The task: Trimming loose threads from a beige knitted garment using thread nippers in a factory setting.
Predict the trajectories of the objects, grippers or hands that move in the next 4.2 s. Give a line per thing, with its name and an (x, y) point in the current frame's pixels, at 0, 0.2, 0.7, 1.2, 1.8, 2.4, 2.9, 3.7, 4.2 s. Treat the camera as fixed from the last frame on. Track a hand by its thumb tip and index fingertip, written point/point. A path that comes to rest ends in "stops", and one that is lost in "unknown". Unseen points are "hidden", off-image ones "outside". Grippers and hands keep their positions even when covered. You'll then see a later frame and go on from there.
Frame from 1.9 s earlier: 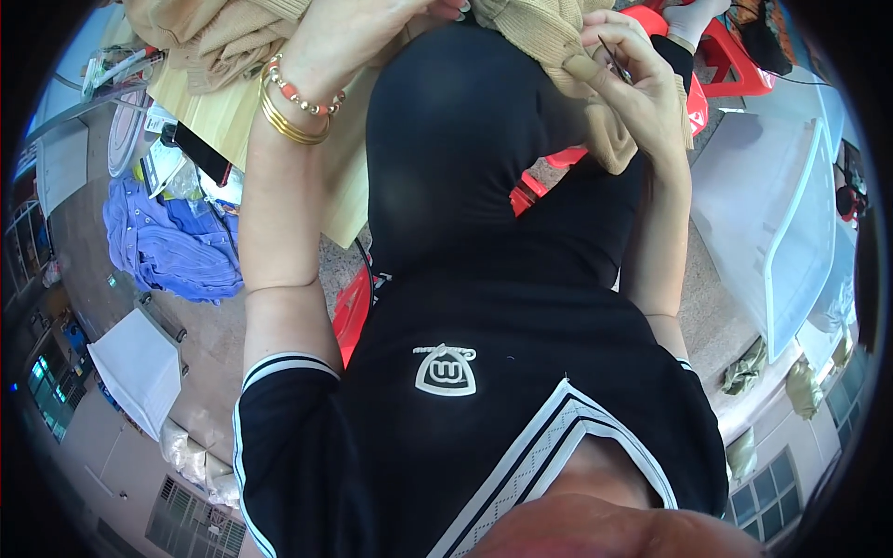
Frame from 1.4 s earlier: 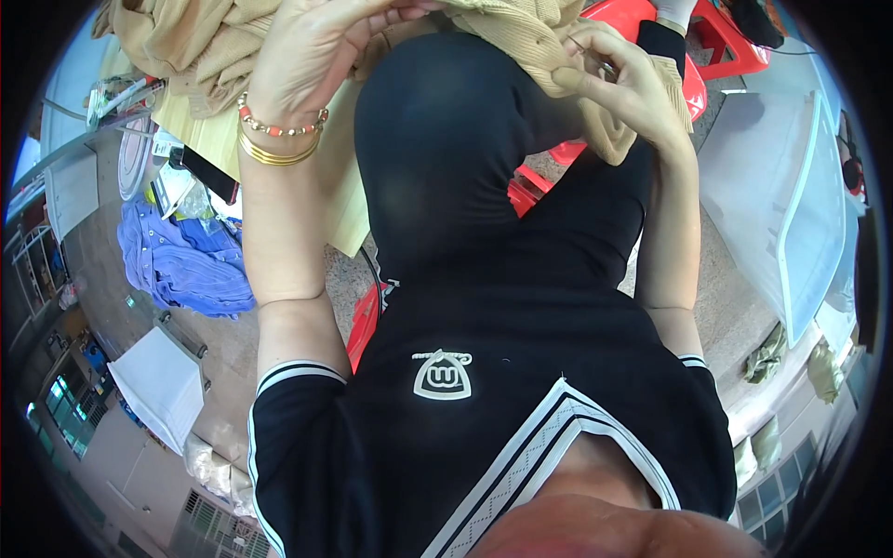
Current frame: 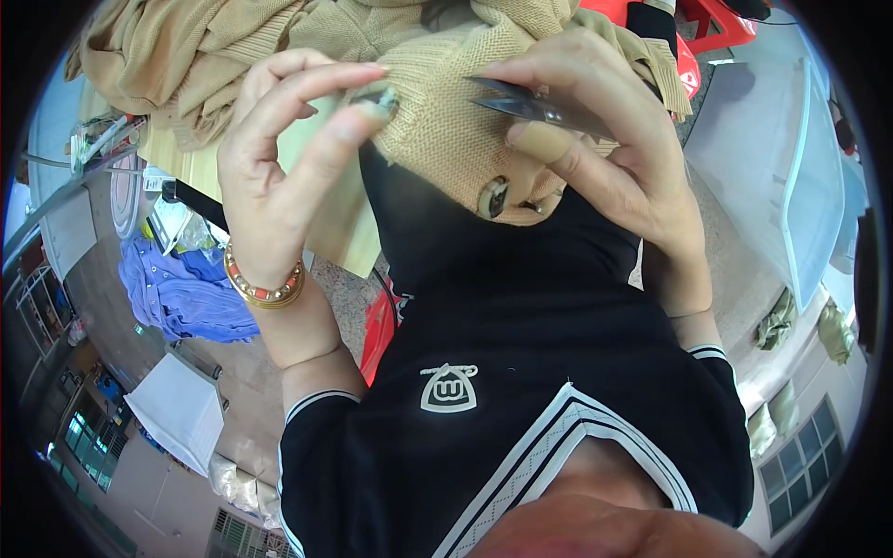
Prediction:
beige knitted cardigan with buttons: (453, 105) (447, 114) (441, 116) (445, 122) (432, 137) (438, 147) (439, 130) (444, 138) outside
metal thread nippers: (533, 106) (515, 94) (500, 79) (494, 76) (418, 89) (455, 89) (456, 70) (479, 91) (462, 86)
left hand: (355, 114)/(368, 76) (374, 123)/(373, 75) (365, 107)/(380, 73) (355, 96)/(361, 79) (331, 88)/(343, 72) (370, 127)/(375, 82) (359, 120)/(355, 97) (353, 97)/(348, 82) (391, 109)/(397, 84)
right hand: (524, 139)/(501, 75) (511, 117)/(479, 54) (497, 113)/(472, 33) (487, 106)/(458, 33) (449, 96)/(398, 48) (467, 114)/(404, 62) (441, 99)/(376, 83) (505, 119)/(468, 38) (511, 104)/(465, 50)

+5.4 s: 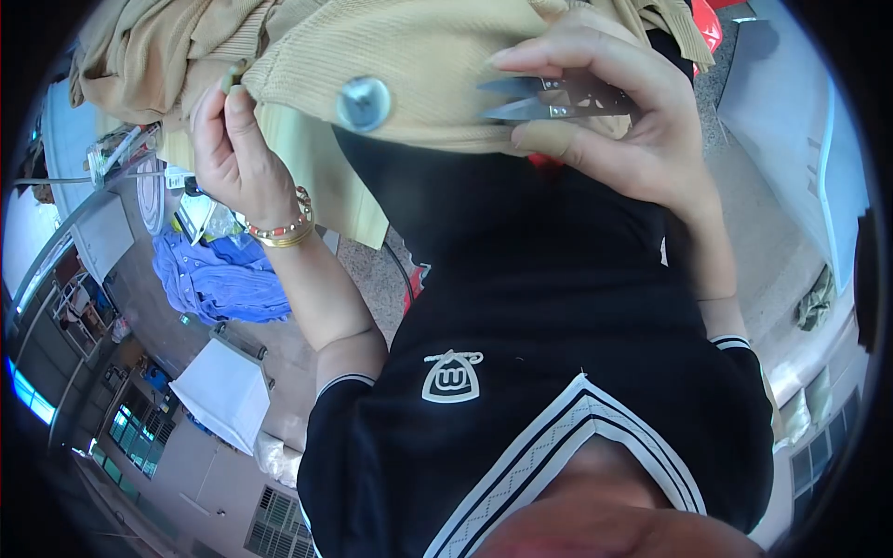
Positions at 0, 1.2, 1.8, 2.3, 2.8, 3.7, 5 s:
beige knitted cardigan with buttons: (433, 70) (433, 76) (406, 89) (430, 111) (428, 114) (421, 113) (396, 99)
metal thread nippers: (548, 100) (497, 185) (437, 99) (434, 48) (432, 42) (427, 45) (421, 61)
left hand: (239, 94)/(239, 76) (311, 111)/(295, 98) (343, 134)/(323, 98) (354, 123)/(330, 99) (360, 102)/(331, 92) (349, 100)/(320, 93) (305, 95)/(301, 85)
right hand: (532, 140)/(500, 66) (509, 209)/(468, 161) (445, 112)/(357, 50) (425, 73)/(360, 60) (419, 82)/(363, 67) (410, 79)/(342, 55) (493, 88)/(467, 11)

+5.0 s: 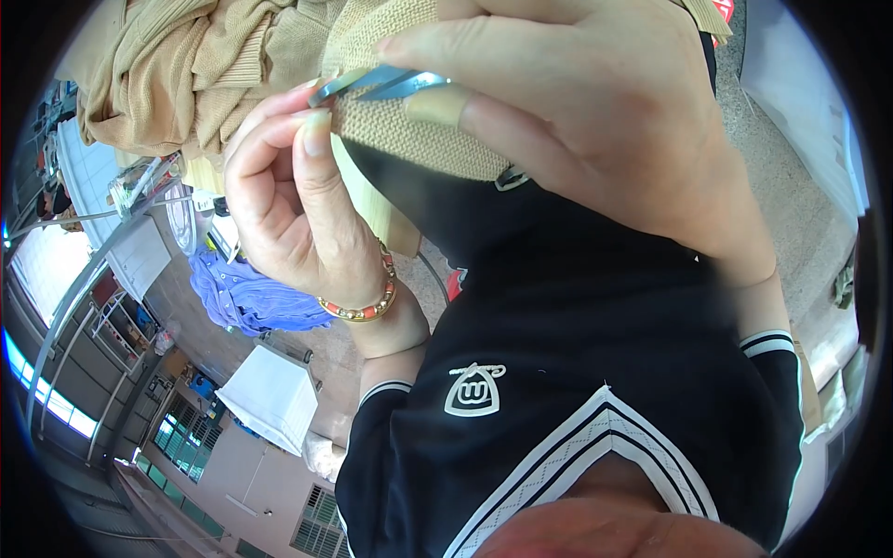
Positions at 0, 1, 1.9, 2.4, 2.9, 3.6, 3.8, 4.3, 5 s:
beige knitted cardigan with buttons: (398, 119) (373, 120) (494, 91) (440, 69) (435, 54) (408, 66) (409, 72) (390, 85) (384, 79)
metal thread nippers: (412, 81) (362, 85) (544, 41) (545, 101) (546, 71) (505, 63) (517, 52) (481, 81) (451, 97)
left hand: (308, 123)/(302, 111) (309, 119)/(299, 107) (356, 123)/(336, 75) (309, 116)/(313, 91) (420, 140)/(354, 115) (436, 152)/(399, 144) (434, 148)/(392, 142) (436, 144)/(400, 135) (438, 149)/(410, 138)
right hand: (499, 96)/(447, 19) (479, 105)/(410, 4) (573, 77)/(552, 17) (531, 148)/(487, 70) (537, 122)/(485, 47) (523, 93)/(442, 21) (547, 82)/(473, 11) (503, 97)/(431, 37) (461, 93)/(438, 55)

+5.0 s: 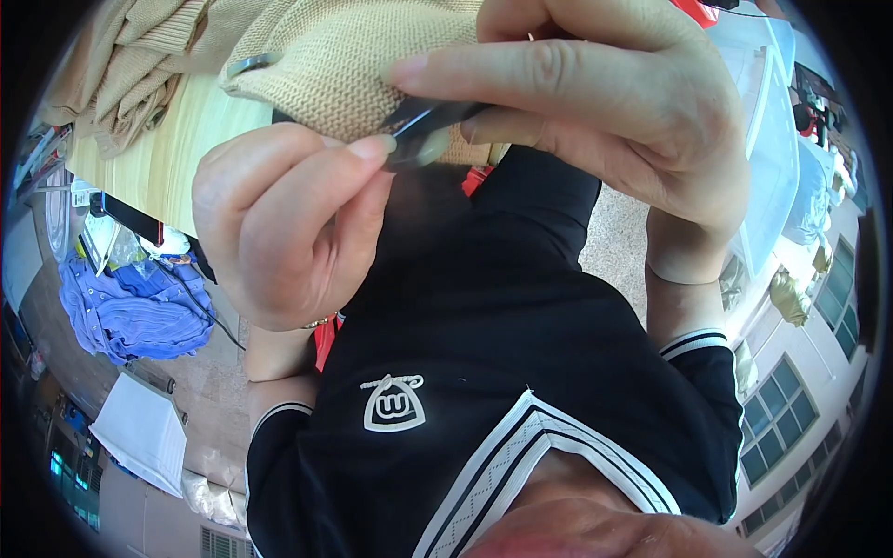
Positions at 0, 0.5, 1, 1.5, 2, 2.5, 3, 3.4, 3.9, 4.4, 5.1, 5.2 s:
beige knitted cardigan with buttons: (363, 70) (368, 75) (423, 88) (371, 85) (369, 84) (358, 89) (359, 59) (365, 45) (397, 40) (395, 69) (358, 98) (351, 103)
metal thread nippers: (446, 110) (441, 116) (538, 42) (530, 92) (469, 87) (406, 38) (474, 82) (464, 94) (455, 124) (450, 146) (479, 141) (473, 141)
left hand: (373, 163)/(373, 144) (375, 160)/(359, 145) (308, 145)/(245, 129) (148, 162)/(131, 143) (279, 117)/(265, 84) (261, 106)/(253, 85) (246, 119)/(299, 47) (260, 107)/(285, 44) (246, 111)/(263, 61) (245, 146)/(253, 114) (246, 136)/(257, 111) (249, 135)/(258, 113)
right hand: (456, 109)/(454, 62) (440, 98)/(490, 67) (534, 87)/outside (512, 141)/(485, 40) (481, 123)/(436, 31) (449, 69)/outside (432, 142)/(396, 47) (428, 143)/(400, 50) (440, 140)/(388, 69) (423, 156)/(389, 92) (442, 163)/(404, 79) (444, 163)/(404, 76)

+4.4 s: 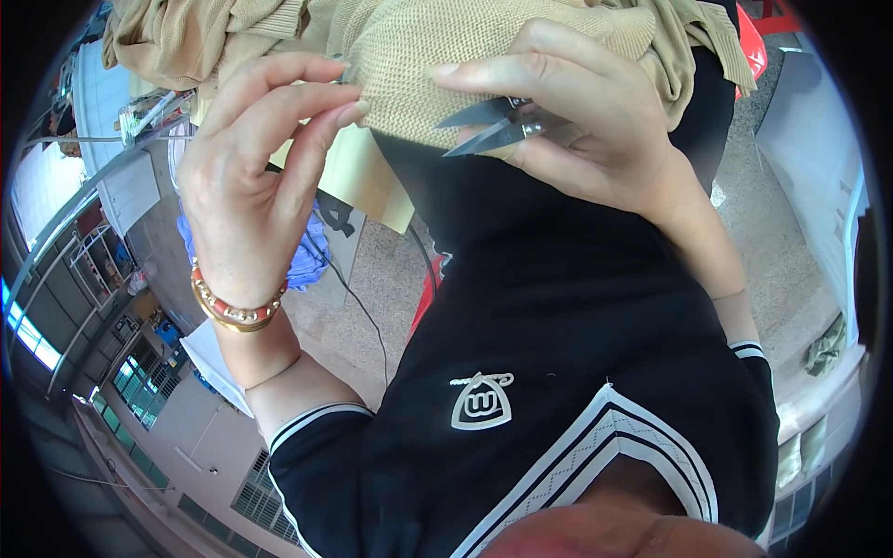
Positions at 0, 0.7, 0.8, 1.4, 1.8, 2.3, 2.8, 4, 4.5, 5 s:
beige knitted cardigan with buttons: (460, 53) (427, 79) (422, 82) (415, 91) (418, 86) (415, 87) (415, 87) (461, 75) (463, 79) (458, 96)
metal thread nippers: (516, 120) (531, 114) (527, 114) (419, 44) (389, 38) (371, 47) (365, 49) (411, 6) (452, 14) (421, 25)
left hand: (341, 114)/(345, 91) (346, 107)/(348, 89) (348, 106)/(349, 91) (337, 83)/(329, 69) (337, 71)/(327, 60) (342, 66)/(330, 55) (326, 72)/(323, 50) (301, 151)/(254, 77) (403, 110)/(391, 69) (336, 110)/(333, 94)
right hand: (500, 129)/(450, 73) (506, 134)/(453, 62) (509, 135)/(456, 59) (456, 57)/(394, 5) (412, 50)/(371, 17) (392, 59)/(371, 31) (396, 56)/(367, 35) (470, 20)/outside (492, 46)/outside unknown

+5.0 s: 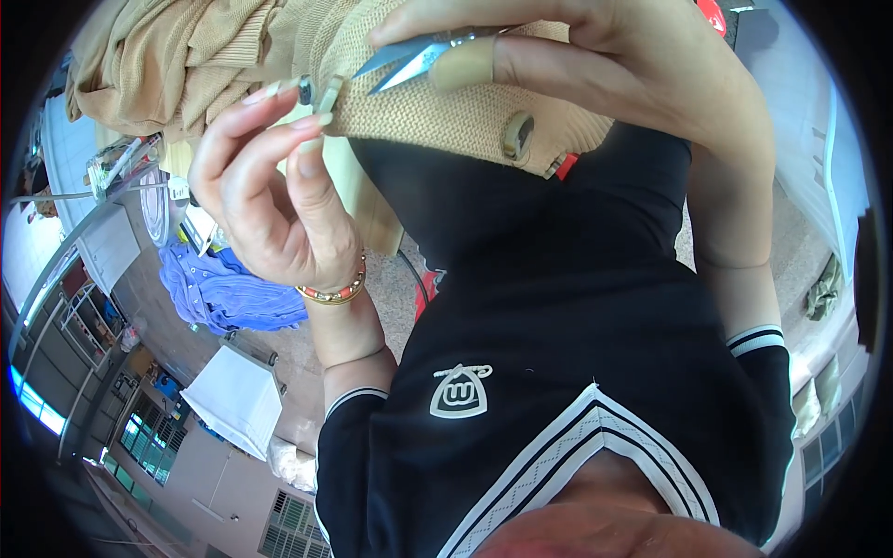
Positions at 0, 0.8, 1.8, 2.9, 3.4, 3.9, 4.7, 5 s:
beige knitted cardigan with buttons: (446, 100) (431, 90) (475, 76) (457, 85) (454, 86) (465, 70) (450, 83) (446, 87)
metal thread nippers: (401, 28) (364, 50) hidden (515, 42) (509, 45) (536, 67) (522, 49) (525, 49)
left hand: (317, 129)/(312, 112) (266, 78)/(269, 67) (303, 102)/(290, 67) (427, 139)/(378, 100) (391, 138)/(367, 117) (370, 88)/(338, 75) (353, 120)/(296, 64) (431, 124)/(356, 56)

